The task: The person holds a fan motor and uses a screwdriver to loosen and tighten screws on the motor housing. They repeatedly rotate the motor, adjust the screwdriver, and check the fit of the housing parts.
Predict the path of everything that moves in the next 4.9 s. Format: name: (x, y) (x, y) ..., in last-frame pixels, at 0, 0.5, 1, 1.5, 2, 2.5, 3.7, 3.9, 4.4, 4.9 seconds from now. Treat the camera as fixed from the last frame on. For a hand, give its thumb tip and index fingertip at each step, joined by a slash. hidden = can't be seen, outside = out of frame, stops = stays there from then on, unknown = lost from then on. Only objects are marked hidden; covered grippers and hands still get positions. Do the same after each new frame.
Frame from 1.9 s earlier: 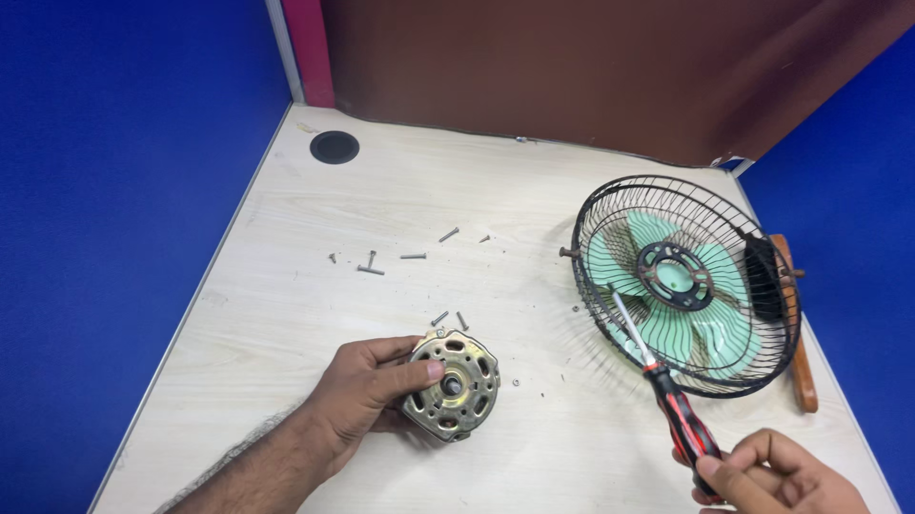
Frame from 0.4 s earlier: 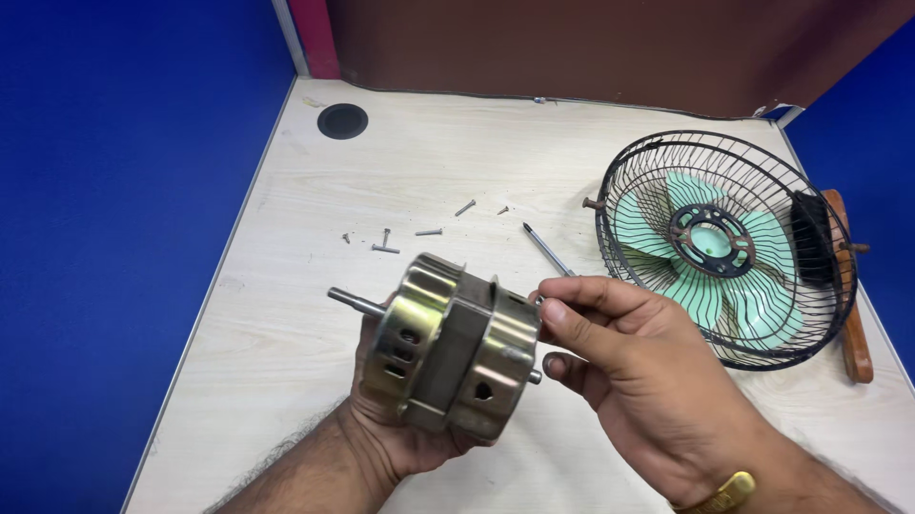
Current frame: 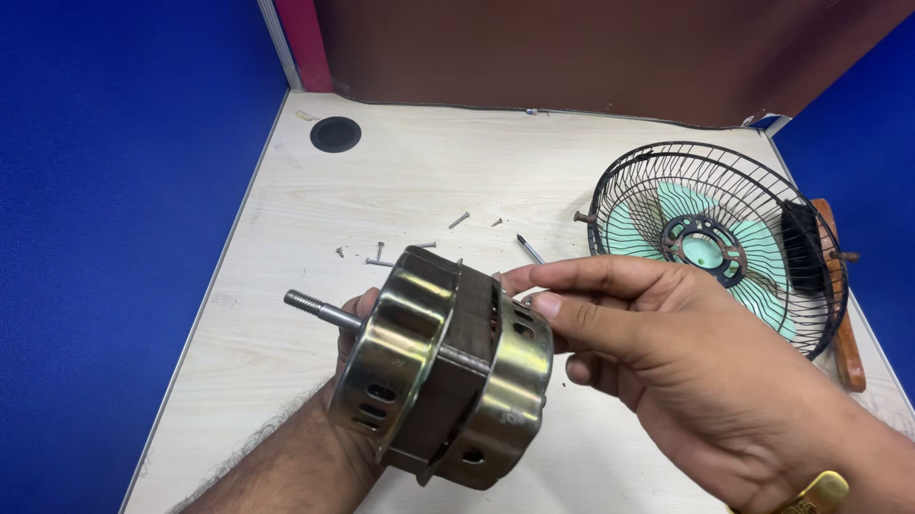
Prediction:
metal fan motor: (443, 368) (451, 395) (465, 409) (462, 393) (432, 344) (387, 336) (410, 331) (412, 330) stops
small metal nut: (528, 303) (532, 312) (537, 304) (541, 297) (545, 290) hidden (483, 274) (488, 269) hidden hidden
left hand: (332, 316)/(467, 294) (358, 341)/(527, 265) (388, 358)/(543, 263) (394, 314)/(500, 247) (363, 268)/(436, 284) (383, 279)/(437, 286) (362, 255)/(438, 279) (370, 258)/(437, 278) (367, 245)/(443, 273) (368, 243)/(448, 273)
right hand: (558, 306)/(542, 292) (548, 314)/(540, 295) (516, 333)/(512, 319) (499, 313)/(521, 330) (550, 286)/(551, 302) (507, 271)/(504, 274) (491, 272)/(491, 291) (520, 254)/(505, 284) (501, 259)/(495, 281) (502, 247)/(506, 272)

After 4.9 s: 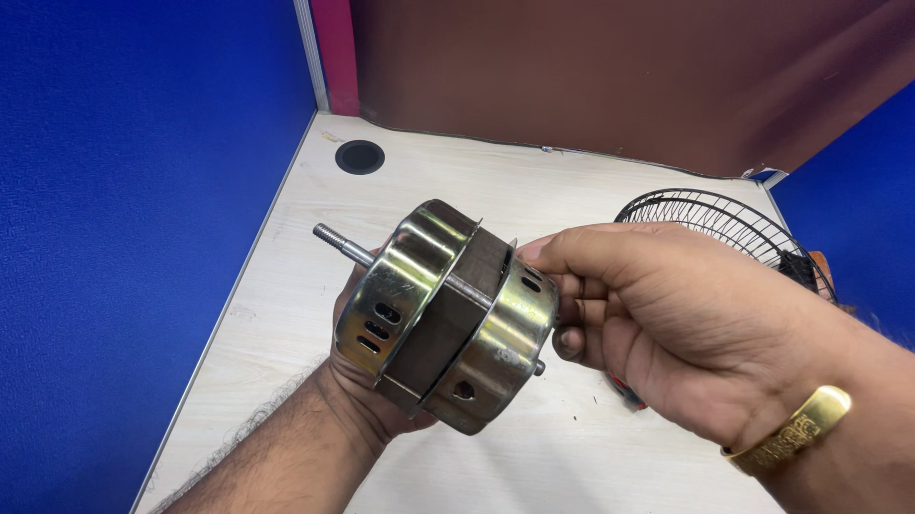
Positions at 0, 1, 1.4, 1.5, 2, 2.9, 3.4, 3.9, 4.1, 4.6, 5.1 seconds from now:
metal fan motor: (448, 317) (458, 325) (454, 312) (453, 312) (458, 317) (472, 325) (466, 332) (477, 414) (480, 426) (478, 428) (486, 427)
red and black screwdriver: (620, 388) hidden hidden hidden hidden hidden hidden (581, 341) (580, 371) (657, 359) (628, 366)
left hand: (407, 236)/(482, 266) (397, 242)/(484, 270) (397, 251)/(482, 266) (407, 254)/(489, 265) (440, 258)/(498, 275) (425, 245)/(505, 275) (416, 251)/(487, 295) (476, 376)/(477, 342) (477, 395)/(467, 338) (481, 391)/(476, 388) (488, 393)/(481, 360)
right hand: (535, 243)/(538, 268) (537, 249)/(556, 274) (541, 236)/(576, 258) (532, 254)/(572, 273) (553, 252)/(594, 269) (553, 245)/(589, 278) (540, 264)/(550, 290) (620, 423)/(587, 360) (618, 428)/(604, 378) (697, 392)/(699, 352) (653, 384)/(653, 355)

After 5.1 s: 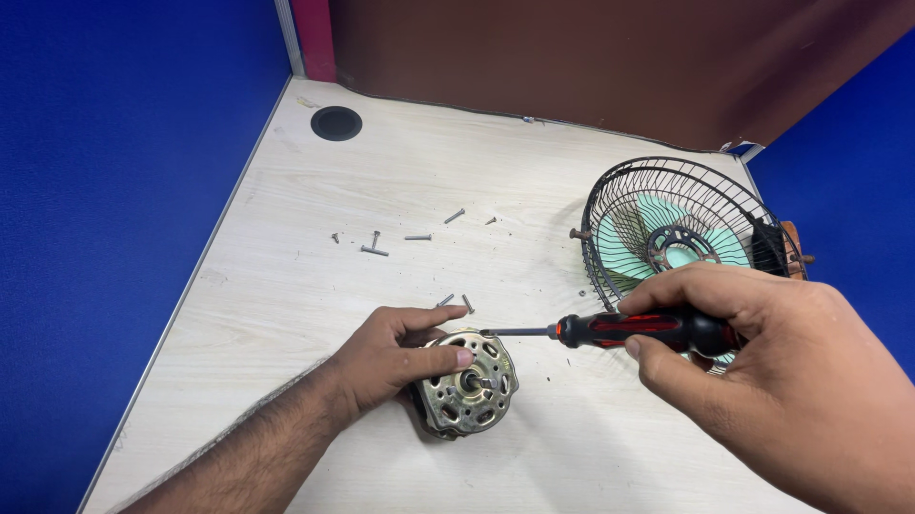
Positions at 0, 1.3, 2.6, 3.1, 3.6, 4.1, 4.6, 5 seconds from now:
metal fan motor: (466, 384) (466, 385) (463, 382) (463, 384) (465, 380) (469, 360) stops
red and black screwdriver: (608, 331) (579, 313) (572, 312) (579, 293) (576, 280) (570, 249) (580, 260) (584, 273)
left hand: (469, 353)/(462, 319) (473, 357)/(478, 353) (465, 360)/(473, 344) (466, 359)/(472, 343) (469, 357)/(475, 342) (473, 337)/(477, 321) stops
right hand: (631, 350)/(633, 321) (598, 317)/(614, 304) (633, 300)/(638, 318) (647, 279)/(673, 315) (651, 255)/(631, 243) (639, 197)/(609, 172) (650, 200)/(674, 223) (652, 263)/(649, 230)

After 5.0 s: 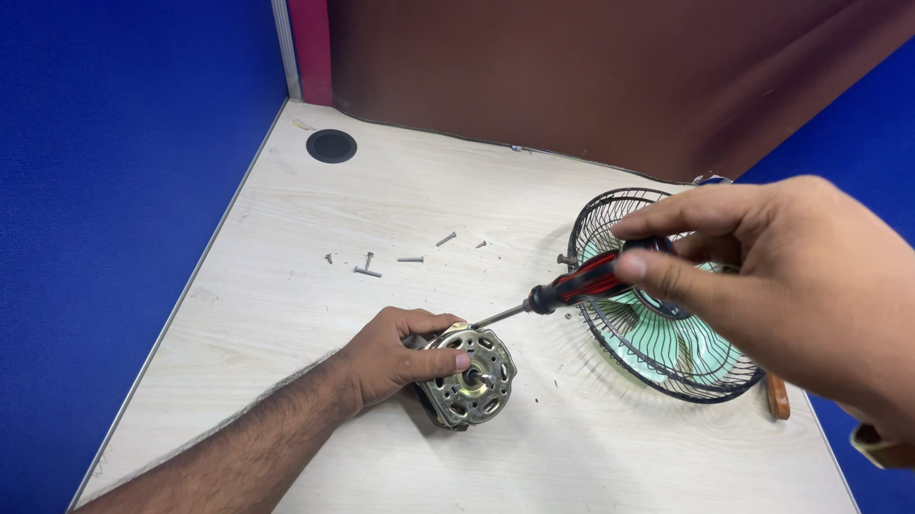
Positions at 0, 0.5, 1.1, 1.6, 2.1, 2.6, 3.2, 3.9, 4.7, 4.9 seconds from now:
red and black screwdriver: (572, 287) (564, 295) (553, 306) (558, 294) (577, 275) (582, 293) (566, 299) (552, 295) stops
right hand: (633, 276)/(630, 248) (595, 300)/(634, 279) (617, 325)/(582, 280) (600, 301)/(600, 259) (589, 298)/(615, 289) (565, 313)/(601, 317) (568, 330)/(595, 318) (549, 309)/(584, 315) (543, 291)/(589, 297) (548, 320)/(594, 307)

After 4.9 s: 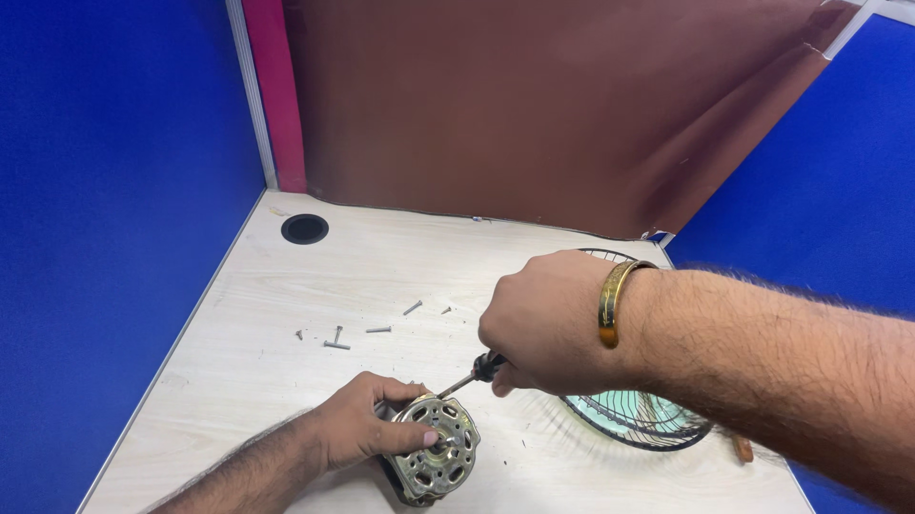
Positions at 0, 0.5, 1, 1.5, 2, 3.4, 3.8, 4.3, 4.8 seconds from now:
metal fan motor: (432, 448) (430, 457) (404, 441) (389, 439) (397, 452) (391, 453) (380, 449) (392, 399) (429, 414)
red and black screwdriver: (489, 367) (500, 371) (548, 376) (537, 420) (522, 430) stops
long silver bolt: (413, 307) (413, 307) (413, 307) (413, 307) (413, 307) (432, 338) (435, 340) (454, 384) (458, 415)
left hand: (437, 433)/(440, 415) (439, 441)/(441, 430) (395, 424)/(401, 403) (378, 414)/(383, 413) (384, 430)/(384, 420) (376, 424)/(371, 422) (362, 420)/(372, 422) (370, 383)/(393, 366) (417, 400)/(415, 366)
right hand: (499, 391)/(543, 374) (506, 372)/(549, 373) (564, 409)/(577, 417) (555, 473)/(564, 422) (486, 394)/(485, 360) (456, 347)/(453, 326) (460, 343)/(461, 344) (502, 390)/(503, 369) (495, 416)/(502, 404)

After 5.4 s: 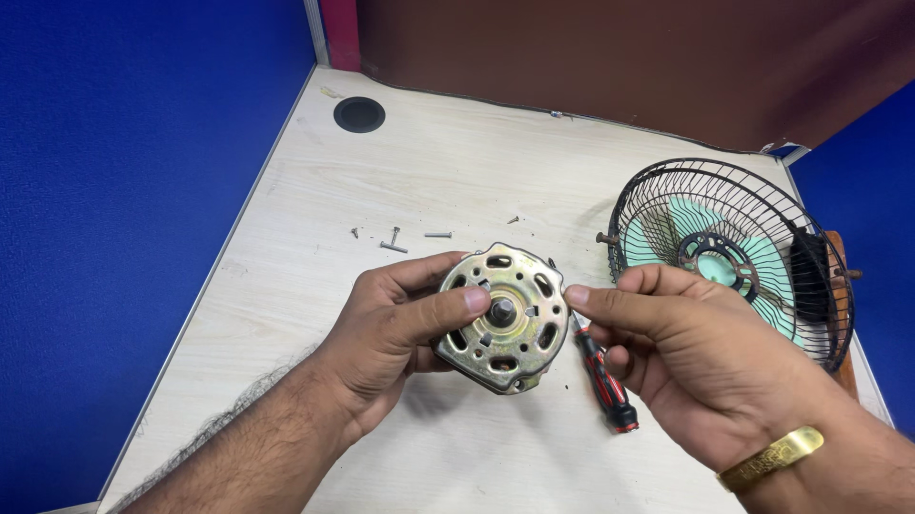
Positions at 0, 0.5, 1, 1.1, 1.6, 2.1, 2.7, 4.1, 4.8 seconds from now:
metal fan motor: (500, 317) (418, 297) (297, 288) (298, 291) (377, 331) (374, 336) (436, 295) (533, 294) (535, 289)
red and black screwdriver: (590, 347) (590, 347) (596, 341) (587, 326) (571, 299) (571, 299) (571, 299) hidden hidden
black wire fan guard with green blades: (729, 271) (729, 271) (729, 271) (729, 271) (728, 261) (736, 224) stops
left hand: (484, 290)/(490, 275) (387, 264)/(410, 281) (259, 265)/(278, 270) (259, 270)/(280, 274) (346, 301)/(367, 316) (341, 303)/(368, 324) (375, 264)/(441, 278) (442, 269)/(456, 209) (589, 361)/(534, 256)
right hand: (592, 287)/(609, 289) (644, 390)/(649, 384) (613, 417)/(635, 375) (611, 401)/(629, 363) (650, 332)/(658, 323) (604, 313)/(601, 300) (559, 293)/(547, 288) (581, 255)/(556, 247) (605, 231)/(578, 241)

